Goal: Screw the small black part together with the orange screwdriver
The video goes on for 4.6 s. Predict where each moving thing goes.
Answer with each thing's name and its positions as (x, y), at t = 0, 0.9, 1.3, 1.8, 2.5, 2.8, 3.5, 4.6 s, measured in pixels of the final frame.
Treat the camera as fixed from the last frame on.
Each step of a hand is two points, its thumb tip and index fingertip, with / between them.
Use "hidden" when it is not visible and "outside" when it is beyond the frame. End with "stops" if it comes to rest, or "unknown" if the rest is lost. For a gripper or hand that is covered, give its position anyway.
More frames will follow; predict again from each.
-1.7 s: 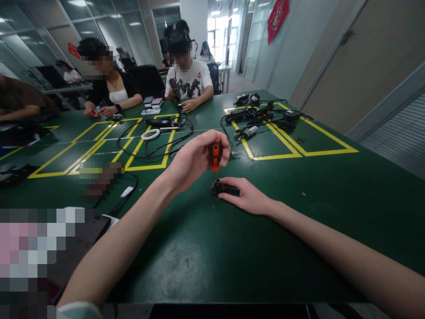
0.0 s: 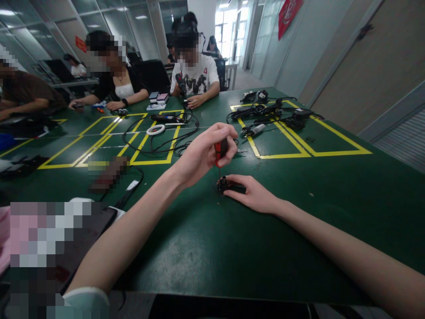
left hand: (233, 125)/(233, 138) (232, 127)/(230, 136) (239, 133)/(231, 137) (242, 131)/(231, 136) (226, 126)/(230, 144) (227, 125)/(231, 145) (228, 124)/(229, 149) (231, 129)/(229, 143)

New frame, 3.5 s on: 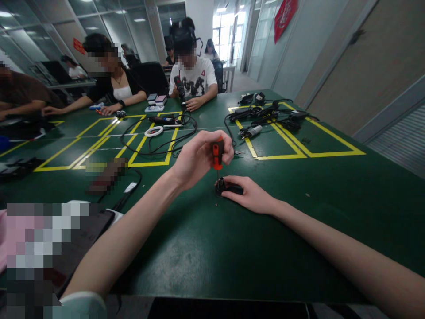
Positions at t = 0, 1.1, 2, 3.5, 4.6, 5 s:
left hand: (224, 127)/(226, 151) (227, 132)/(226, 145) (228, 135)/(227, 148) (223, 134)/(230, 159) (218, 137)/(228, 156) (218, 129)/(228, 150)

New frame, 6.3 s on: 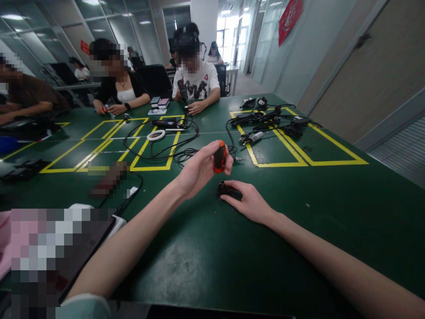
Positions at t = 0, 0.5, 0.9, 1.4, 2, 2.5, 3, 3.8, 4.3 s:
left hand: (222, 141)/(226, 156) (221, 140)/(228, 157) (219, 137)/(231, 160) (221, 139)/(235, 154) (221, 136)/(229, 158) (223, 140)/(232, 159) (225, 141)/(233, 157) (225, 144)/(231, 154) (222, 141)/(231, 152)

